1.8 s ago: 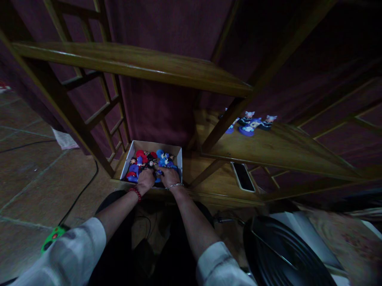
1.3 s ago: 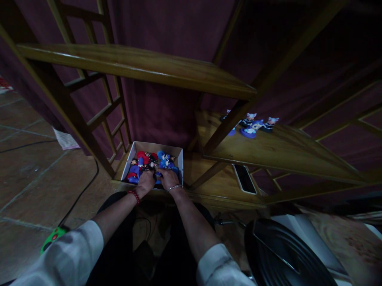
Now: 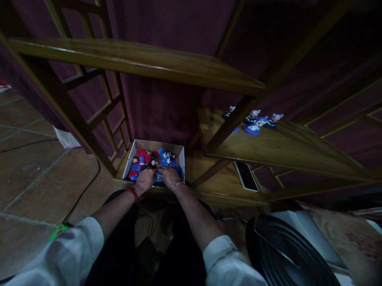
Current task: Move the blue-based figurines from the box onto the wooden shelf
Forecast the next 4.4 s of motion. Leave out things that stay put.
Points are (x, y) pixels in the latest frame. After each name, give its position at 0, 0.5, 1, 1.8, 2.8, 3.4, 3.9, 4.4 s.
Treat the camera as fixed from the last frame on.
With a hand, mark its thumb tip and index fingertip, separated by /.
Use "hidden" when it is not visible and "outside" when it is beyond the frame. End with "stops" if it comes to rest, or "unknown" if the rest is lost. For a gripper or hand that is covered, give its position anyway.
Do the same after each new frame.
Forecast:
white figurine with light blue base: (159, 175) (158, 176) (159, 173) (162, 167) (173, 176) (203, 195) (229, 200) (257, 197)
left hand: (155, 176)/(156, 174) (155, 176)/(156, 174) (155, 175)/(157, 171) (157, 169)/(158, 168) (167, 187)/(171, 173) (198, 209)/(197, 188) (226, 216)/(221, 194) (256, 212)/(247, 193)
right hand: (160, 176)/(156, 174) (160, 177)/(156, 173) (160, 175)/(157, 167) (160, 176)/(162, 160) (168, 189)/(171, 167) (195, 218)/(201, 185) (221, 226)/(224, 190) unknown

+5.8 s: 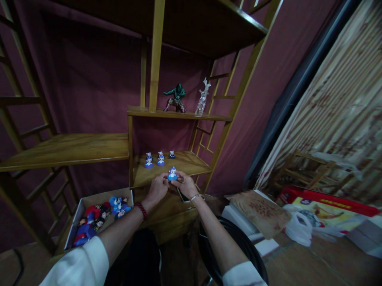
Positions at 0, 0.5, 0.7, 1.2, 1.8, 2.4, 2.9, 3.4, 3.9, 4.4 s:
white figurine with light blue base: (173, 174) (175, 167) (175, 165) (174, 161) stops
left hand: (166, 181)/(171, 176) (169, 177)/(173, 172) (169, 176)/(174, 171) (173, 173)/(176, 167) (175, 171)/(174, 169) stops
right hand: (172, 182)/(172, 173) (174, 175)/(175, 167) (174, 173)/(175, 165) (174, 168)/(174, 161) (173, 165)/(172, 159) (172, 165)/(171, 159) (174, 165)/(172, 159) (180, 160)/(175, 158) stops

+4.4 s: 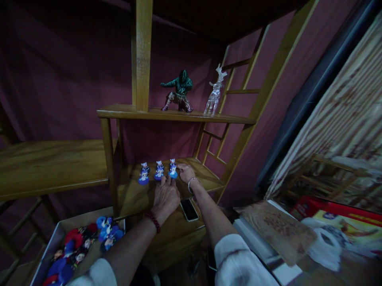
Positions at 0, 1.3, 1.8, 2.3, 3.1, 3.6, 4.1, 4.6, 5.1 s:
right hand: (181, 170)/(173, 168) (166, 164)/(158, 162) unknown

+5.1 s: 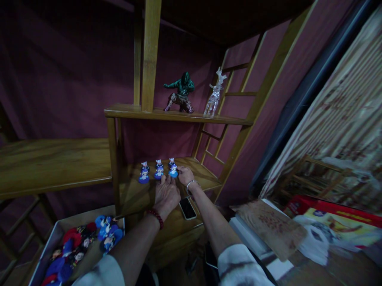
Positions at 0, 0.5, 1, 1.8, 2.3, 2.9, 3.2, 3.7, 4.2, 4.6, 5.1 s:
left hand: (176, 187)/(175, 183) (176, 187)/(175, 183) (176, 187)/(175, 184) (176, 187)/(175, 185) (175, 189)/(176, 187) (169, 219)/(174, 199) (162, 233)/(169, 205) (140, 249)/(147, 232) (98, 266)/(108, 254) (75, 274)/(88, 258) (61, 260)/(65, 247)
right hand: (181, 172)/(174, 171) (182, 174)/(174, 169) (181, 174)/(174, 169) (181, 173)/(175, 167) (183, 175)/(179, 168) (179, 187)/(177, 181) (170, 200)/(167, 192) (144, 236)/(135, 228) (107, 255)/(96, 248) (88, 261)/(77, 257) (84, 255)/(75, 255)

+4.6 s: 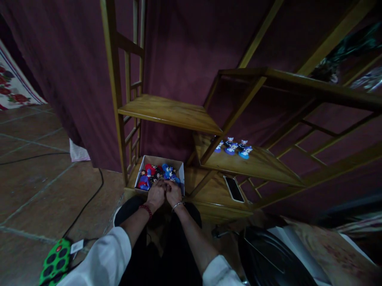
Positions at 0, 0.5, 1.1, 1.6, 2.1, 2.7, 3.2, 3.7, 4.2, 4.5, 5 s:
left hand: (163, 190)/(168, 186) (151, 179)/(151, 174) (153, 179)/(153, 174) (154, 181)/(157, 175) (155, 183)/(160, 178) (153, 182)/(156, 179) (153, 181)/(155, 179) (156, 180)/(156, 176) (156, 181)/(156, 176) (152, 180)/(153, 174) (152, 181)/(154, 176)
right hand: (170, 187)/(163, 182) (162, 183)/(157, 181) (160, 179)/(156, 178) (160, 178)/(157, 175) (159, 175)/(158, 175) (162, 178)/(160, 174) (164, 179)/(162, 173) (161, 178)/(160, 173) (160, 177)/(159, 172) (159, 177)/(160, 173) (158, 178)/(156, 176)

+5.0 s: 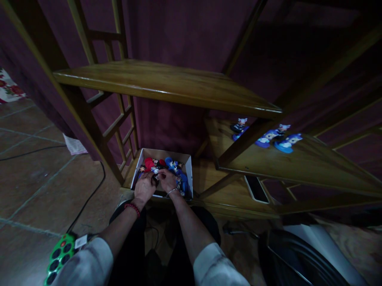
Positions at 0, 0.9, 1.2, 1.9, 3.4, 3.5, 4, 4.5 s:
figurine with purple base: hidden (142, 178) (142, 178) (142, 178) (152, 183) (154, 184) (156, 184) (159, 183)
left hand: (152, 180)/(155, 174) (161, 186)/(165, 183) (169, 191)/(170, 188) (169, 189)/(169, 189) (152, 183)/(153, 178) (152, 183)/(154, 178) (152, 183)/(156, 180) (154, 182)/(156, 180)
right hand: (160, 175)/(157, 173) (177, 180)/(174, 176) (179, 181)/(175, 177) (178, 179)/(174, 174) (163, 183)/(160, 180) stops

